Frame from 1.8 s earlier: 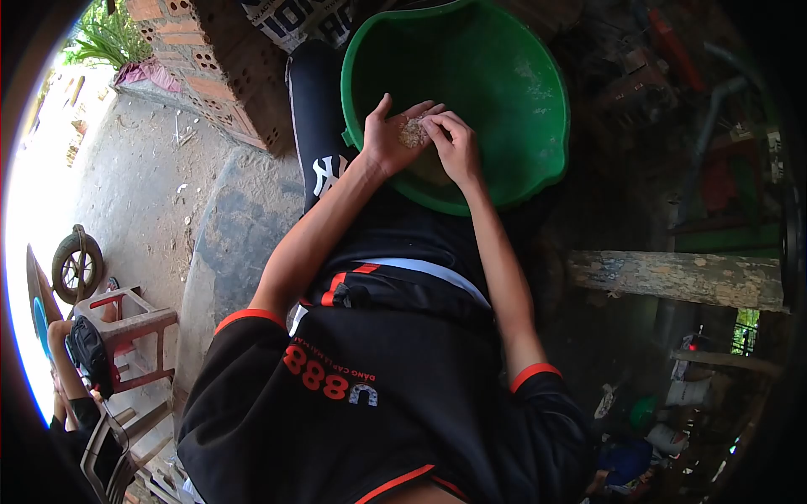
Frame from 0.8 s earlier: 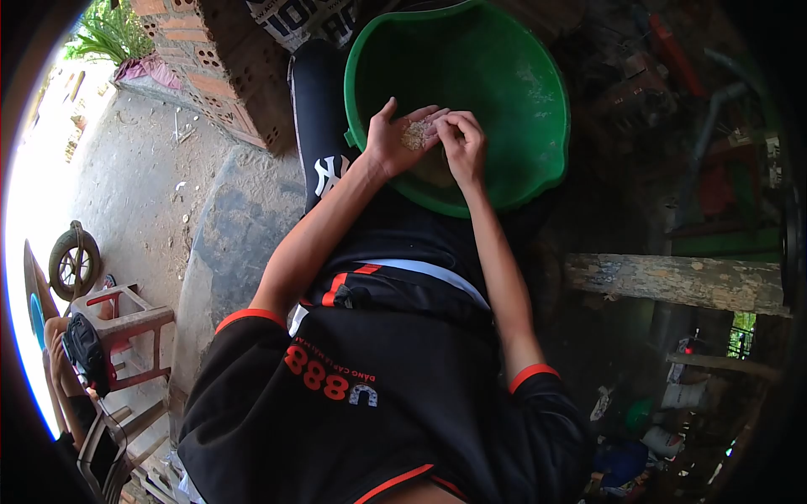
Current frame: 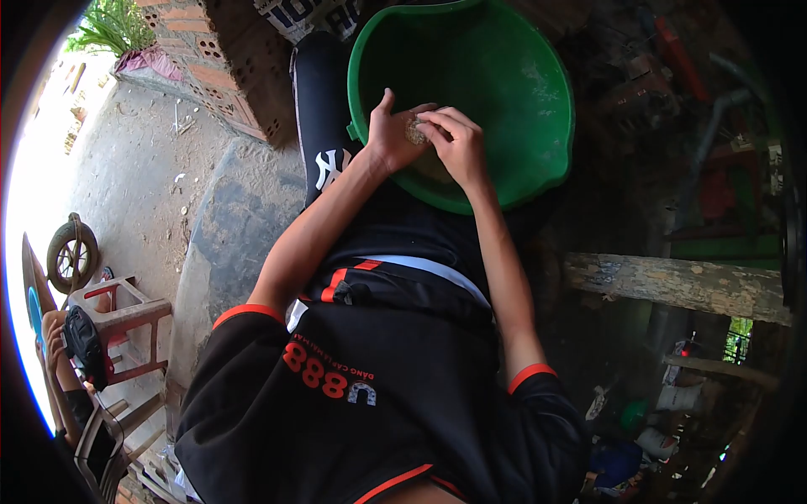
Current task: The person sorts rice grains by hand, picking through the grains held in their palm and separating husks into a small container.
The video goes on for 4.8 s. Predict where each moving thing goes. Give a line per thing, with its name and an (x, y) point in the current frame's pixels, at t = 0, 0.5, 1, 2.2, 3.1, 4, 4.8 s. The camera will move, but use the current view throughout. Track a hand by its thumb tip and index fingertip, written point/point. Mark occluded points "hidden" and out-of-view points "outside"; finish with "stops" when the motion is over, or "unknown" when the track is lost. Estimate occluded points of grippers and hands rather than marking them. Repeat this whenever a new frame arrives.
right hand: (424, 125)/(425, 116) (410, 124)/(411, 117) (418, 115)/(413, 114) (450, 105)/(444, 103) (480, 137)/(473, 134) (423, 130)/(426, 125) (508, 143)/(516, 123)

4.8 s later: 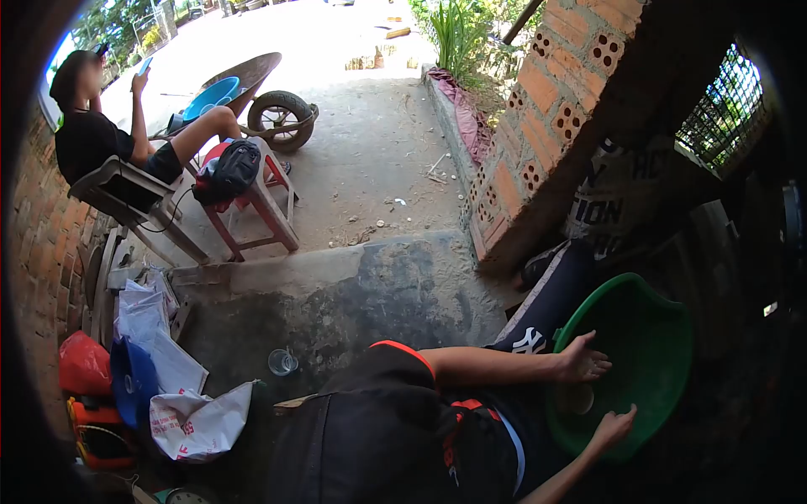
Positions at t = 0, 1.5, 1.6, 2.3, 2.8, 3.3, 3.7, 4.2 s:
right hand: (614, 416)/(629, 406) outside outside outside outside outside outside (598, 389)/(602, 386)

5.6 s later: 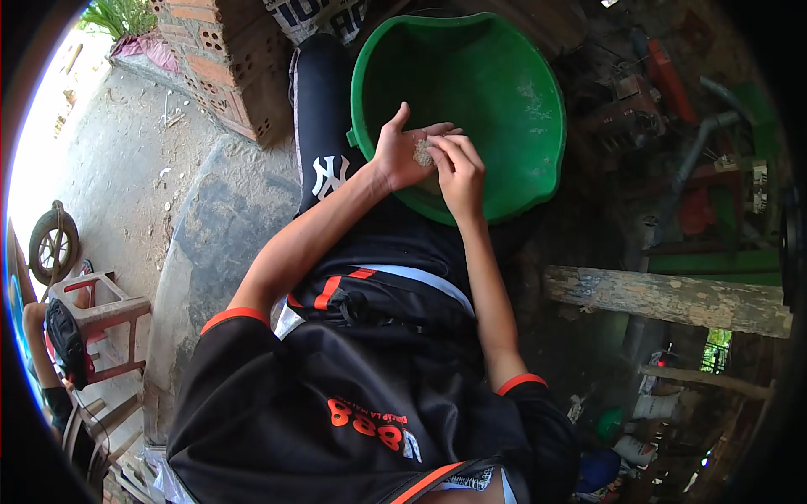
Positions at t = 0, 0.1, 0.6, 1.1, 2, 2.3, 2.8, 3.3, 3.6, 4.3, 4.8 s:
right hand: (435, 147)/(435, 138) (430, 149)/(430, 142) (444, 143)/(438, 141) (443, 144)/(439, 139) (458, 155)/(458, 148) (429, 161)/(430, 157) (429, 160)/(431, 156) (481, 152)/(481, 149) (442, 152)/(445, 145) (415, 143)/(416, 141) (438, 132)/(431, 135)

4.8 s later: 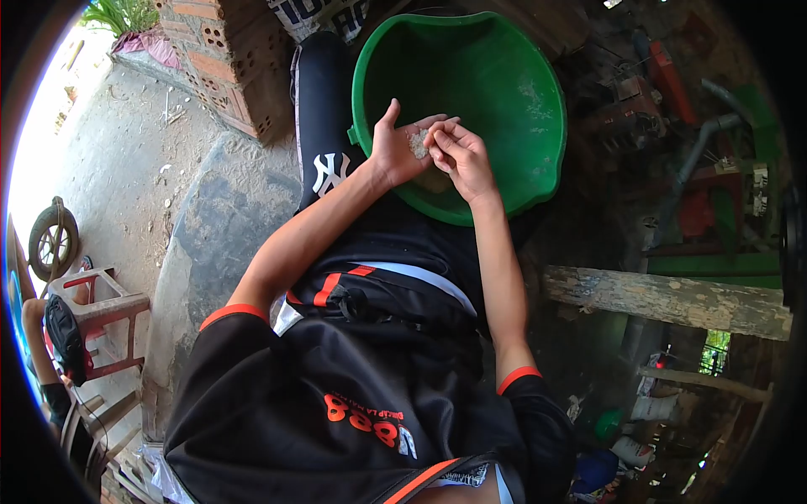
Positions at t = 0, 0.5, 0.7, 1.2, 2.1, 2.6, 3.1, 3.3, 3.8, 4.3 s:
left hand: (393, 97)/(451, 116) (391, 95)/(445, 112) (392, 96)/(445, 113) (389, 95)/(442, 114) (392, 98)/(452, 115) (408, 109)/(448, 128) (399, 117)/(420, 129) (397, 116)/(419, 127) (399, 117)/(424, 129) (401, 116)/(427, 131)
right hand: (439, 130)/(432, 133) (474, 146)/(471, 141) (466, 143)/(465, 139) (413, 144)/(414, 137) (443, 126)/(443, 118) (446, 130)/(440, 122) (458, 150)/(455, 147) (454, 150)/(447, 147) stops

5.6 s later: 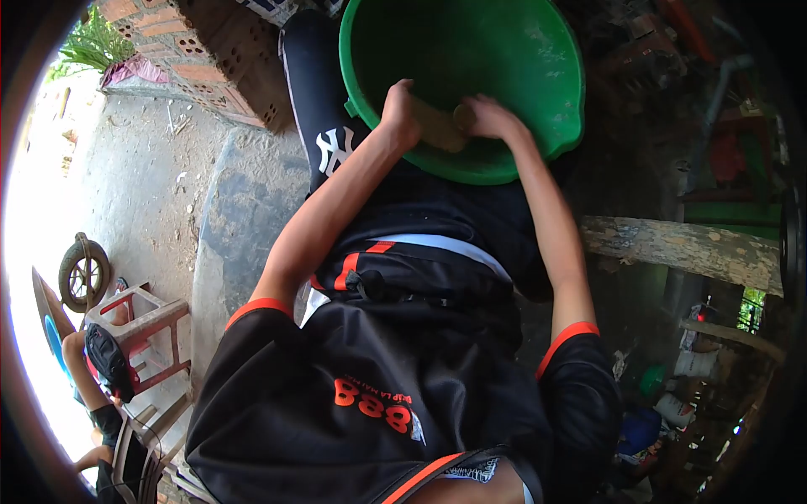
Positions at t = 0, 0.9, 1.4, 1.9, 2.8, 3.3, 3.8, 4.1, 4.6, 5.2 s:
small white cup: (465, 118) (507, 102) (506, 109) (504, 93) hidden hidden hidden hidden hidden hidden
left hand: (410, 80)/(429, 82) (470, 135)/(464, 124) (458, 153)/(460, 150) (418, 96)/(426, 100) (422, 58)/(441, 65) (417, 72)/(435, 71) (420, 79)/(437, 78) (427, 87)/(441, 87) (432, 81)/(451, 84) (438, 92)/(462, 92)
right hand: (465, 132)/(462, 98) (504, 116)/(506, 83) (507, 118)/(507, 91) (501, 105)/(505, 72) (469, 123)/(473, 88) (444, 73)/(440, 61) (444, 78)/(440, 68) (446, 82)/(438, 76) (448, 81)/(446, 78) (486, 111)/(485, 105)

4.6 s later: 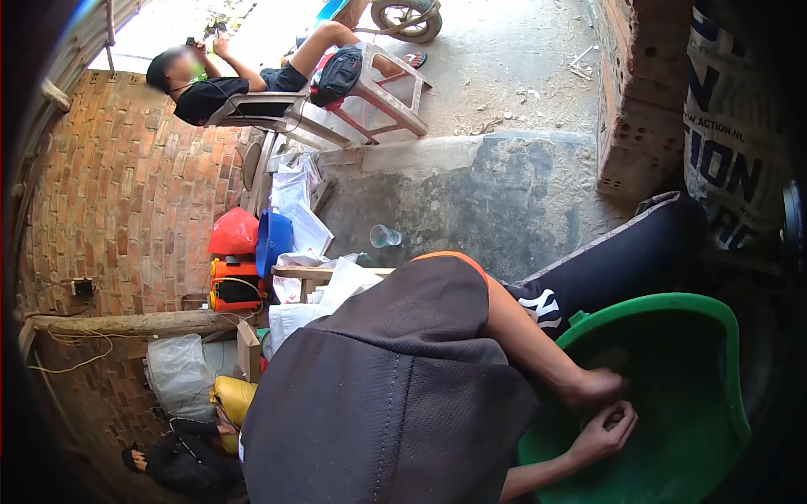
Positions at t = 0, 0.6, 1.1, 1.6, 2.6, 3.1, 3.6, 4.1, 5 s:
handful of rice grains: hidden hidden (607, 397) (607, 397) hidden hidden hidden hidden (625, 376)
left hand: (624, 388)/(618, 407) (616, 391)/(614, 415) (622, 386)/(621, 408) (624, 378)/(624, 403) (626, 376)/(627, 400) (625, 385)/(623, 412) (625, 383)/(625, 408) (644, 357)/(646, 383) (645, 353)/(642, 380)
right hand: (619, 406)/(624, 402) (596, 437)/(603, 435) (600, 439)/(604, 441) (600, 427)/(630, 424) (577, 422)/(610, 419) (588, 399)/(619, 394) (597, 411)/(631, 409) (628, 408)/(643, 403) (630, 419)/(637, 417)

